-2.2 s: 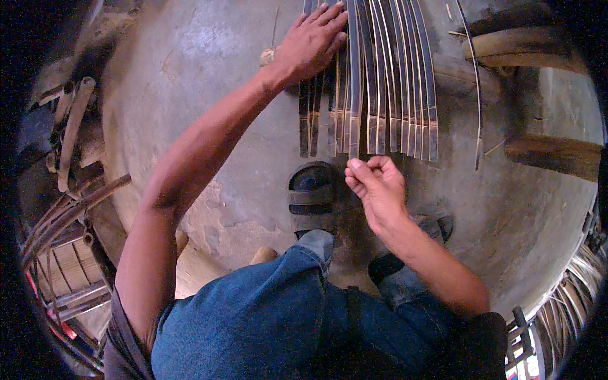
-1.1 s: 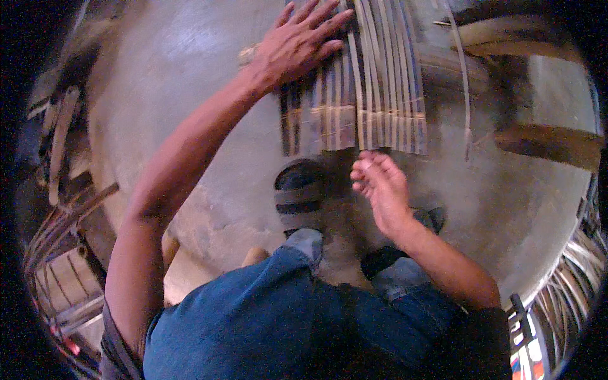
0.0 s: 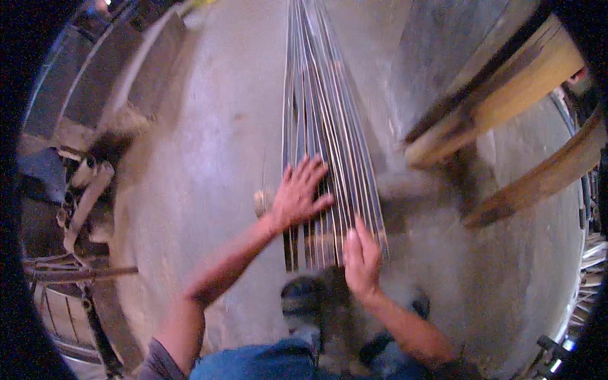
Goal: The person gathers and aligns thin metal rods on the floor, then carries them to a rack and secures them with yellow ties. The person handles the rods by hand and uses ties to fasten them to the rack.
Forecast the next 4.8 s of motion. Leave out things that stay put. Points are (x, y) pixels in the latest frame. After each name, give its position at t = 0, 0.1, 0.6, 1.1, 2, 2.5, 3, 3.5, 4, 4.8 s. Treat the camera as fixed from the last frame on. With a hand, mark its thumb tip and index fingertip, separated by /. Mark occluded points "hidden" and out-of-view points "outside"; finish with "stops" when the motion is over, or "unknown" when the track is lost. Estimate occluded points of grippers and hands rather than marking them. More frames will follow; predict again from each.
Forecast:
row of dark bamboo strips: (325, 142) (325, 142) (325, 142) (325, 142) (329, 204) (337, 204) (336, 205) (340, 205) (343, 201) (353, 198)
thin bamboo strip: (334, 128) (333, 164) (341, 185) (332, 190) (336, 198) hidden hidden hidden hidden hidden
right hand: (351, 233)/(354, 215) (349, 230)/(346, 218) (345, 267)/(338, 261) (337, 259)/(337, 257) (340, 251)/(337, 252) (363, 244)/(358, 248) (336, 251)/(335, 253) (339, 250)/(335, 253) (360, 246)/(353, 253) (372, 250)/(368, 251)

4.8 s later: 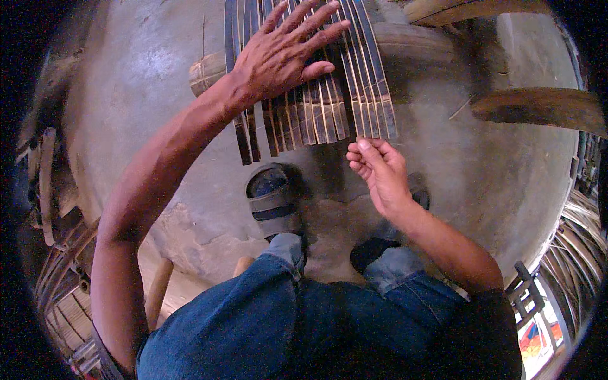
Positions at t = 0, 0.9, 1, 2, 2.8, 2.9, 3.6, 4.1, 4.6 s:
row of dark bamboo strips: (337, 62) (334, 69) (335, 69) (331, 69) (331, 77) (330, 82) hidden hidden hidden
small bunch of bamboo strips: hidden hidden hidden (372, 63) (365, 61) (365, 61) (380, 40) hidden outside
right hand: (362, 141)/(356, 141) (353, 137)/(347, 140) (353, 137)/(347, 140) (378, 134)/(372, 138) (388, 132)/(382, 134) (385, 132)/(379, 134) (407, 100)/(386, 111) (366, 72)/(323, 95) (231, 50)/(230, 67)

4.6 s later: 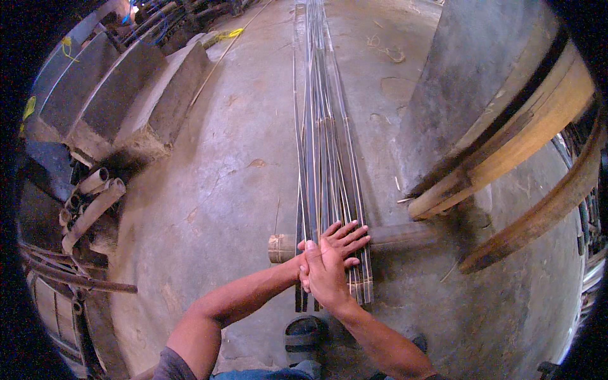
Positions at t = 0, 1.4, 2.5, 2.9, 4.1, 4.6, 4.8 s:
row of dark bamboo strips: (334, 166) (319, 258) (320, 262) (320, 262) (341, 264) stops
small bunch of bamboo strips: (314, 142) (303, 248) (299, 255) (299, 256) hidden hidden hidden
left hand: (358, 263)/(370, 237) (303, 217)/(297, 217) (296, 208)/(295, 210) (297, 210)/(296, 211) (351, 264)/(364, 235) unknown
right hand: (308, 242)/(302, 248) (304, 307)/(302, 310) (300, 310)/(301, 307) (301, 309)/(301, 309) (376, 296)/(373, 295) stops

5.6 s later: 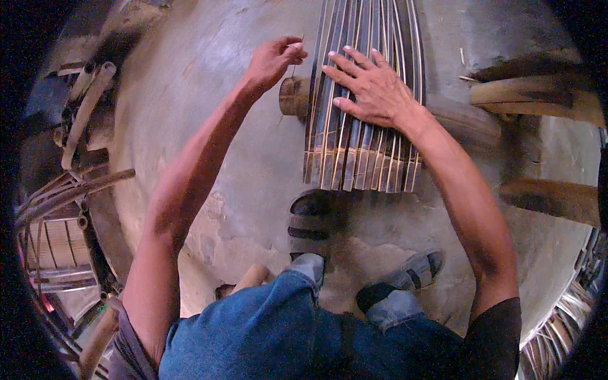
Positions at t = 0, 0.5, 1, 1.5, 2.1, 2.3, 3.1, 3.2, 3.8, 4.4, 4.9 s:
thin bamboo strip: (313, 85) (313, 85) (329, 110) (318, 116) (316, 104) (231, 96) outside stops
thin bamboo strip: hidden hidden hidden hidden hidden (338, 106) outside outside outside outside (268, 75)
left hand: (303, 46)/(302, 39) (328, 60)/(322, 47) (341, 63)/(335, 49) (340, 63)/(335, 48) (325, 51)/(322, 40) (255, 44)/(248, 30) (308, 37)/(314, 41) (310, 30)/(316, 34) (286, 57)/(287, 58) (273, 74)/(273, 74) (289, 63)/(280, 47)
right hand: (339, 94)/(331, 63) (351, 94)/(337, 65) (366, 98)/(350, 68) (366, 99)/(349, 70) (370, 99)/(353, 70) (364, 99)/(346, 69) (361, 120)/(349, 86) (359, 116)/(349, 83) unknown

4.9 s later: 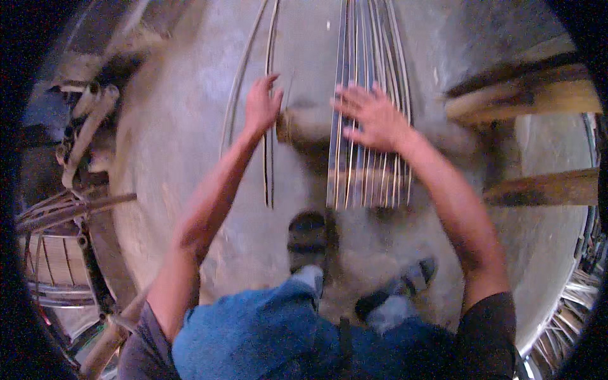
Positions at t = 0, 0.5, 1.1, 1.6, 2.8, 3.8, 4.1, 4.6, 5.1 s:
thin bamboo strip: (336, 85) (336, 115) (308, 103) (338, 125) (339, 137) outside (232, 5) (221, 105) (221, 105)
thin bamboo strip: hidden hidden hidden hidden hidden hidden hidden (353, 99) (343, 122)
left hand: (284, 96)/(276, 81) (338, 112)/(335, 108) (323, 80)/(322, 86) (345, 109)/(335, 107) (345, 113)/(336, 107) (232, 57)/(233, 63) (224, 76)/(221, 79) (267, 72)/(263, 64) (344, 105)/(345, 95)
right hand: (350, 135)/(337, 105) (350, 128)/(339, 95) (352, 128)/(342, 92) unknown

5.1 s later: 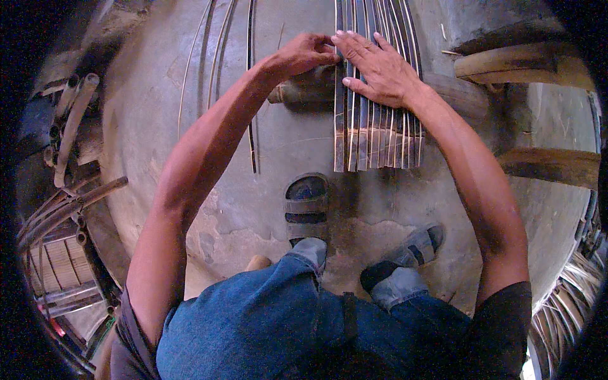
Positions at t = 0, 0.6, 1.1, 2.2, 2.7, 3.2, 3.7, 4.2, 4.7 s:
thin bamboo strip: (338, 76) (340, 78) (341, 79) (324, 45) outside outside outside (255, 6) (255, 6)
left hand: (339, 57)/(339, 48) (342, 57)/(341, 45) (349, 55)/(346, 41) (329, 45)/(330, 45) (297, 36)/(303, 37) (265, 31)/(272, 32) (255, 47)/(259, 48) (251, 54)/(239, 43) (349, 62)/(347, 61)
right hand: (347, 77)/(337, 38) (346, 80)/(336, 38) (348, 81)/(338, 37) (348, 92)/(339, 47) (343, 94)/(338, 48) (345, 94)/(339, 48) (345, 95)/(339, 49) (344, 93)/(338, 48) (343, 86)/(337, 37)

